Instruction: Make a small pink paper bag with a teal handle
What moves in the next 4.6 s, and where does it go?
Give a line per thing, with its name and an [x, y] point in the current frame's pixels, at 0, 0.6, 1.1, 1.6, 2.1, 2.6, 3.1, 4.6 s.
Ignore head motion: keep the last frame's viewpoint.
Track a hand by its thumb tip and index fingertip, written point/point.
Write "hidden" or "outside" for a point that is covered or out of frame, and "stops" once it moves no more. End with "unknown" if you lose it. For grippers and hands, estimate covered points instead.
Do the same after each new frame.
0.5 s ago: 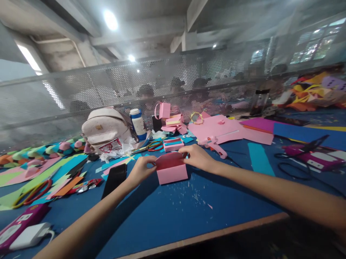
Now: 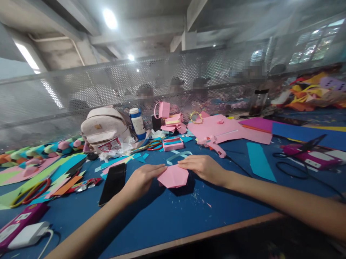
pink paper bag: [174, 176] [173, 176] [173, 175] [176, 176] [176, 177] [177, 165] [176, 183] [181, 202]
left hand: [153, 174]/[168, 167] [168, 174]/[171, 167] [168, 173]/[160, 155] [176, 182]/[176, 165] [170, 188]/[172, 163] [165, 168]/[162, 154] [171, 182]/[163, 180] [172, 197]/[173, 200]
right hand: [188, 168]/[178, 168] [179, 176]/[172, 166] [179, 174]/[173, 158] [182, 188]/[173, 160] [185, 186]/[172, 158] [180, 154]/[188, 160] [178, 176]/[184, 171] [195, 194]/[190, 197]

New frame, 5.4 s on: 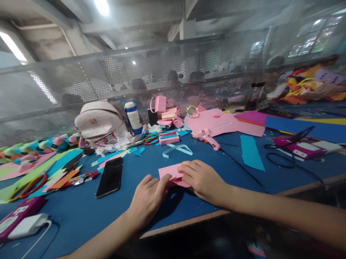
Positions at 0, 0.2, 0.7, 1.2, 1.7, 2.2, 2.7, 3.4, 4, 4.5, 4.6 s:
pink paper bag: [173, 176] [174, 173] [177, 173] [177, 175] [177, 169] [181, 176] [176, 169] [181, 175] [178, 172] [175, 168] [174, 167]
left hand: [165, 184]/[172, 176] [162, 184]/[171, 175] [164, 184]/[175, 169] [164, 184]/[169, 173] [173, 189]/[181, 173] [172, 191]/[182, 176] [179, 194]/[184, 173] [180, 194]/[185, 176] [173, 197]/[181, 180] [173, 191]/[177, 179] [171, 182]/[177, 178]
right hand: [183, 180]/[180, 178] [185, 178]/[189, 174] [188, 213]/[179, 197] [189, 196]/[180, 190] [192, 195]/[181, 184] [193, 192]/[192, 191] [184, 174]/[184, 181] [194, 175]/[191, 180] [191, 183]/[189, 185] [180, 195]/[171, 190] [181, 187]/[173, 182]

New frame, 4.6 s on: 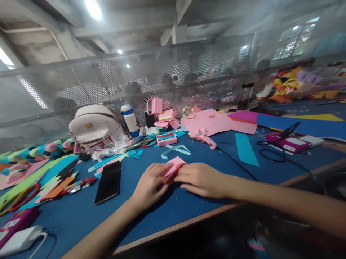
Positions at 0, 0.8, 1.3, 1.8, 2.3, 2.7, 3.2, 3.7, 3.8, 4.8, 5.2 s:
pink paper bag: [174, 168] [181, 176] [170, 167] [174, 178] [175, 181] [175, 181] [174, 170] [173, 175] [173, 177] [181, 187] [174, 177]
left hand: [171, 182]/[177, 178] [170, 161]/[164, 151] [163, 155]/[161, 154] [163, 169]/[163, 170] [164, 171]/[167, 172] [151, 174]/[162, 175] [162, 159]/[163, 160] [168, 186]/[174, 162] [168, 192]/[174, 159] [182, 207]/[171, 151] [172, 195]/[166, 147]
right hand: [182, 187]/[173, 183] [168, 154]/[167, 160] [174, 148]/[178, 153] [177, 165]/[183, 164] [181, 166]/[179, 171] [193, 164]/[185, 169] [177, 153]/[175, 153] [190, 171]/[175, 168] [192, 177]/[176, 173] [188, 182]/[186, 180] [180, 178]/[173, 169]

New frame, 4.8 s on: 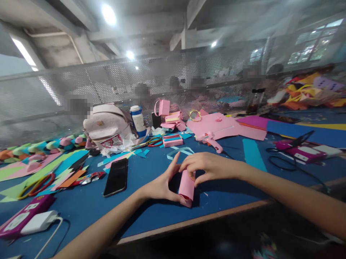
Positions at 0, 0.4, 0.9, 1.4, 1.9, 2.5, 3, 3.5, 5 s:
pink paper bag: [187, 187] [180, 177] [179, 173] [182, 174] [179, 172] [175, 166] [175, 167] [170, 164] [175, 164]
light teal paper strip: [184, 150] hidden hidden hidden [183, 151] [178, 144] [166, 153] [166, 150] [172, 149]
left hand: [187, 206]/[178, 152] [178, 193]/[173, 147] [177, 181]/[182, 160] [175, 181]/[184, 163] [176, 182]/[178, 160] [164, 156]/[166, 158] [165, 159]/[170, 158] [161, 156]/[163, 157] [159, 155]/[158, 153]
right hand: [194, 182]/[191, 181] [186, 178]/[180, 169] [182, 174]/[174, 170] [185, 171]/[175, 170] [190, 152]/[190, 151] [188, 145]/[184, 144] [182, 153]/[178, 157] [184, 154]/[180, 149] [184, 152]/[184, 156]

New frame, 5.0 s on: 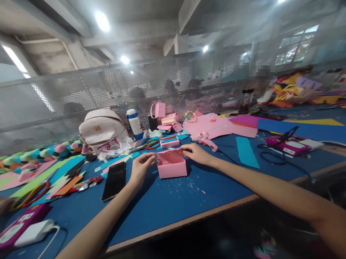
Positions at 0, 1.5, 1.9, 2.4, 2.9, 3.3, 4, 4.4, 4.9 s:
pink paper bag: [172, 165] [173, 165] [171, 164] [168, 164] [164, 164] [164, 164] [168, 166] stops
light teal paper strip: [168, 150] [170, 151] [168, 150] [168, 149] [178, 151] [176, 149] [171, 149] stops
right hand: [180, 152]/[180, 156] [184, 153]/[184, 157] [180, 149]/[182, 156] [182, 148]/[180, 143] [181, 153]/[176, 148] [184, 150]/[178, 148] [179, 149]/[183, 152] [178, 150]/[180, 152] [180, 154]/[178, 152]

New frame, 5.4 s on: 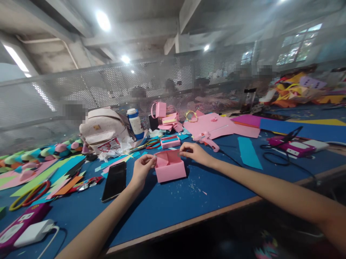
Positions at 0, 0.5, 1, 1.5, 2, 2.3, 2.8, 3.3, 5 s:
light teal paper strip: [169, 149] [169, 149] [169, 149] [169, 150] [170, 150] [170, 150] [170, 150] [171, 152] [178, 149]
right hand: [178, 154]/[181, 155] [179, 152]/[180, 150] [179, 153]/[179, 151] [179, 153]/[179, 151] [181, 152]/[181, 149] [181, 152]/[181, 150] [180, 151]/[182, 150] [182, 151]/[183, 150] [184, 148]/[180, 149]

